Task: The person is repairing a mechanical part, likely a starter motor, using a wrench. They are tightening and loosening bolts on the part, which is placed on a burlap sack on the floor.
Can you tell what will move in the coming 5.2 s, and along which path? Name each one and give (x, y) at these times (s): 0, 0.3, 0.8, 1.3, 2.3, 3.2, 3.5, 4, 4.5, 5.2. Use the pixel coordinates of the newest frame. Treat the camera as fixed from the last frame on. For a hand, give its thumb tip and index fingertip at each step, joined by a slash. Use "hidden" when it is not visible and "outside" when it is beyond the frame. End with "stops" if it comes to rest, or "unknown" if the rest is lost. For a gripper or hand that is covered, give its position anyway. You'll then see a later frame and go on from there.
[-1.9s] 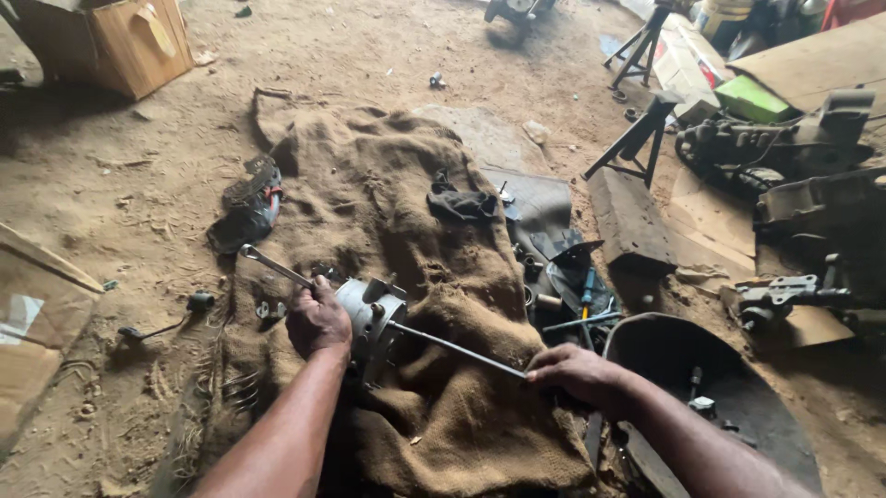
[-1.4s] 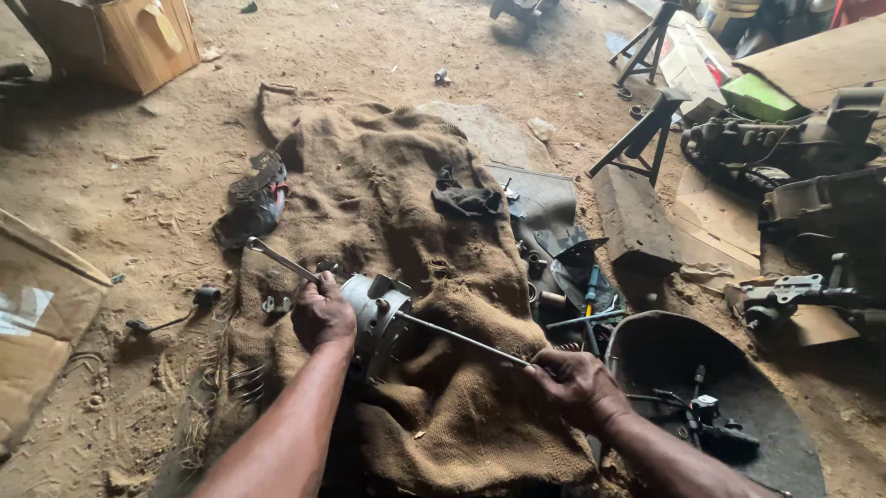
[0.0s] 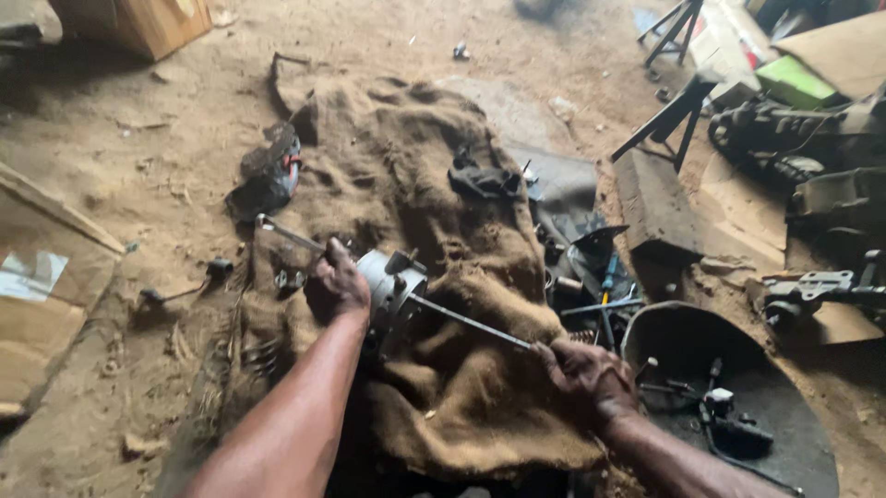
round silver metal housing: (388, 293) (389, 288) (388, 298) (386, 292) (414, 321) (377, 322) (396, 316) (379, 314) (379, 317) (376, 325)
long T-handle socket wrench: (496, 332) (497, 327) (486, 344) (487, 344) (509, 425) stops
silver ring spanner: (302, 242) (299, 239) (298, 236) (305, 231) hidden (523, 303) (484, 277) (468, 277) (422, 329) (467, 311)
left hand: (339, 244)/(340, 266) (336, 237)/(340, 257) (341, 241)/(340, 256) (346, 250)/(350, 261) (392, 284)/(386, 291) (373, 272)/(371, 265) (383, 271)/(365, 254) (363, 258)/(360, 263) (371, 260)/(366, 262) (361, 283)/(362, 277)
right hand: (538, 351)/(555, 370) (538, 345)/(552, 360) (533, 365)/(533, 389) (532, 377)/(540, 381) (465, 346)/(468, 331) (527, 256)/(513, 268) (487, 263)/(471, 275) (468, 270)/(456, 276) (407, 316)/(413, 314) (474, 291)/(461, 297)

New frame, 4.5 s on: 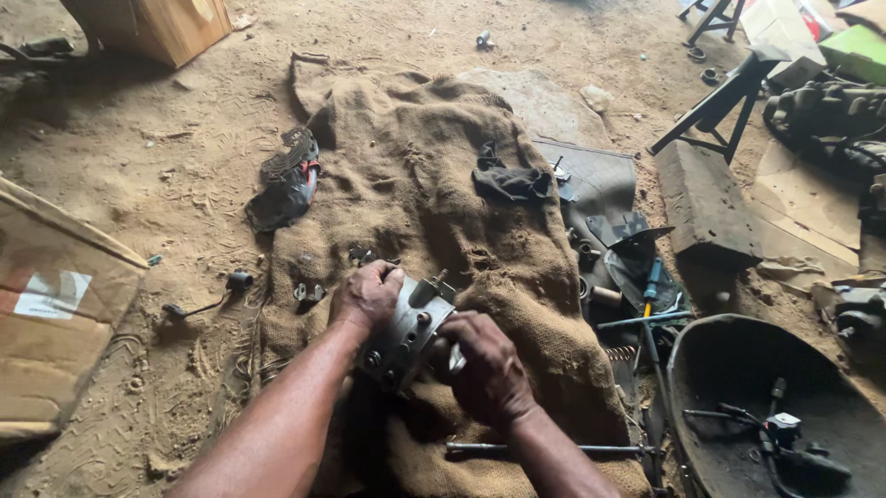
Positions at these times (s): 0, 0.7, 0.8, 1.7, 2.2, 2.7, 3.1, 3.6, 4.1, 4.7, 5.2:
round silver metal housing: (410, 329) (407, 339) (396, 338) (405, 334) (410, 333) (422, 331) (410, 328) (408, 329) (415, 334) (414, 335) (422, 343)
silver ring spanner: (454, 349) (502, 321) (510, 313) (474, 317) (499, 291) (519, 314) (505, 316) (458, 349) (508, 310) (491, 296) (508, 303)
left hand: (399, 270)/(396, 272) (389, 296)/(391, 288) (381, 291)/(384, 285) (384, 279)/(383, 280) (391, 283)/(392, 281) (405, 291)/(406, 287) (381, 278)/(382, 280) (384, 278)/(381, 279) (398, 285)/(398, 284) (395, 283)/(394, 281) (400, 303)/(401, 297)
right hand: (437, 336)/(444, 332) (510, 299)/(496, 305) (511, 295)/(498, 307) (458, 310)/(452, 322) (510, 279)/(481, 295) (526, 299)/(507, 313) (496, 292)/(475, 314) (441, 328)/(442, 343) (508, 290)/(484, 318) (497, 290)/(468, 310) (522, 274)/(499, 298)

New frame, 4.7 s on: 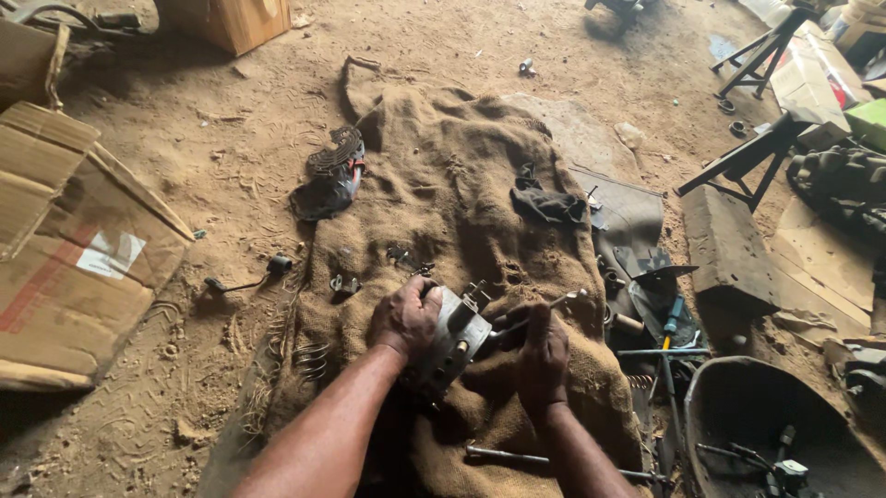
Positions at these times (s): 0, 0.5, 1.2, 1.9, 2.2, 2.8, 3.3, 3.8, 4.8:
round silver metal housing: (448, 342) (458, 350) (448, 352) (442, 346) (440, 342) (441, 338) (455, 342) (432, 352) (433, 348)
silver ring spanner: (536, 313) (543, 322) (498, 305) (537, 329) (528, 330) (520, 326) (542, 340) (546, 326) (511, 330)
left hand: (437, 288)/(433, 287) (442, 308)/(440, 303) (472, 342)/(443, 309) (459, 352)/(416, 301) (458, 347)/(420, 298) (456, 346)/(417, 300) (466, 350)/(432, 300) (453, 348)/(396, 311) (456, 352)/(397, 314)
right hand: (544, 307)/(509, 323) (560, 295)/(534, 316) (498, 306)/(477, 330) (538, 309)/(517, 328) (524, 316)/(510, 325) (514, 316)/(496, 328) (544, 326)/(523, 334) (557, 306)/(534, 322) (518, 313)/(491, 328)

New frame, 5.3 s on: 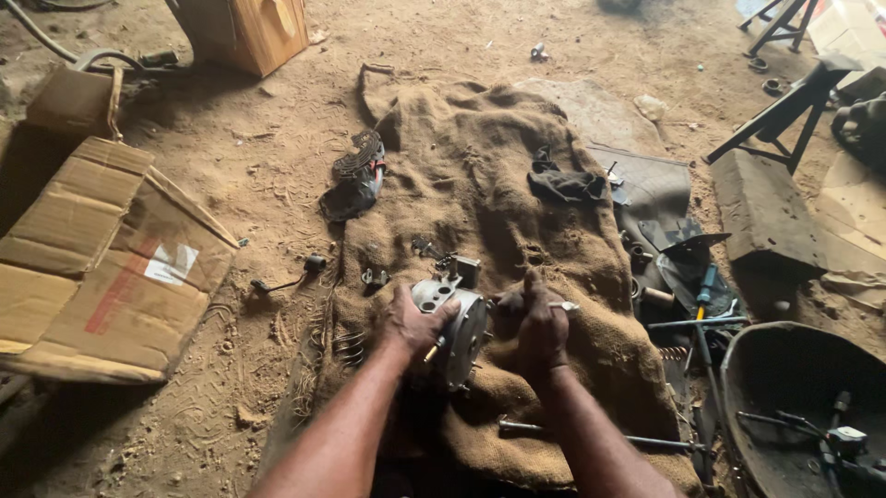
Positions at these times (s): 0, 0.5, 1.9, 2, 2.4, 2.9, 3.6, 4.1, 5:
round silver metal housing: (450, 325) (452, 328) (467, 329) (470, 328) (470, 338) (476, 332) (472, 332) (476, 336) (485, 339)
silver ring spanner: (534, 306) (530, 305) (542, 302) (544, 302) (549, 305) (572, 304) (555, 338) (557, 340) (560, 322)
left hand: (459, 301)/(417, 289) (462, 305)/(414, 290) (489, 338)/(433, 302) (489, 339)/(434, 302) (494, 351)/(441, 304) (496, 346)/(446, 310) (493, 338)/(439, 305) (496, 346)/(442, 308) (503, 356)/(452, 315)
right hand: (532, 271)/(512, 296) (528, 281)/(516, 275) (534, 280)/(516, 282) (533, 280)/(514, 279) (534, 280)/(524, 284) (552, 292)/(539, 295) (544, 312)/(530, 326) (549, 318)/(533, 323) (535, 311)/(521, 328)

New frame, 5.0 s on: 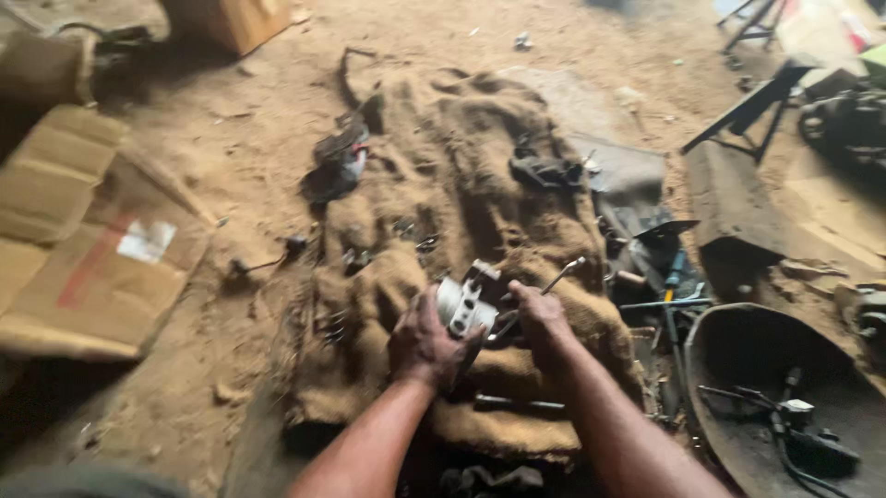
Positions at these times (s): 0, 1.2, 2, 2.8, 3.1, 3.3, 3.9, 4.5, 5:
silver ring spanner: (537, 297) (576, 302) (543, 339) (552, 333) (550, 317) (543, 322) (536, 332) (536, 339) (535, 366)
left hand: (482, 327)/(434, 288) (410, 250)/(379, 253) (359, 270)/(346, 246) (424, 352)/(438, 270) (448, 350)/(477, 273) (454, 364)/(474, 279) (472, 361)/(473, 276) (478, 361)/(471, 279) (484, 352)/(470, 277)
right hand: (514, 286)/(500, 303) (573, 282)/(570, 274) (532, 338)/(532, 334) (494, 326)/(517, 321) (497, 331)/(509, 325) (496, 329)/(507, 322) (484, 342)/(507, 344) (481, 342)/(506, 334) (485, 341)/(509, 360)

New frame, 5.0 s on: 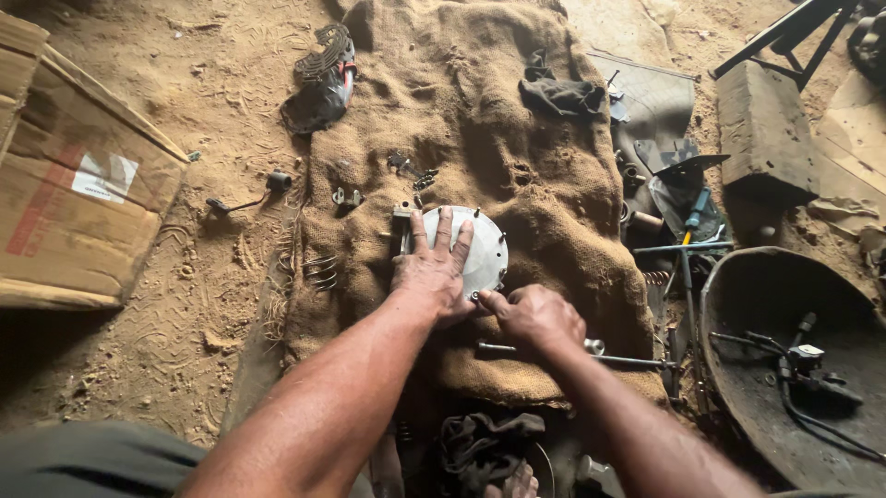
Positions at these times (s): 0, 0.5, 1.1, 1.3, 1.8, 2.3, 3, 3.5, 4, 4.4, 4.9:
round silver metal housing: (461, 256) (460, 255) (461, 254) (459, 254) (459, 251) (458, 258) (459, 256) (459, 252) (459, 258) (451, 261) (451, 280)
silver ring spanner: (536, 321) (561, 306) (560, 262) (556, 280) (555, 224) (560, 244) (567, 236) (528, 188) (538, 193) (534, 207) (543, 254)
left hand: (481, 304)/(467, 223) (486, 318)/(469, 223) (487, 316)/(468, 222) (486, 314)/(468, 221) (484, 312)/(465, 222) (484, 314)/(470, 223) (480, 319)/(470, 227) (483, 311)/(470, 222) (485, 318)/(476, 228) (480, 323)/(468, 228) (464, 331)/(468, 254)
right hand: (482, 294)/(507, 313) (521, 270)/(533, 293) (516, 264)/(534, 259) (522, 259)/(530, 274) (511, 228)/(524, 226) (517, 235)/(535, 227) (528, 224)/(540, 230) (497, 198)/(501, 190) (495, 204)/(502, 200) (495, 211)/(505, 208) (499, 231)/(509, 228)

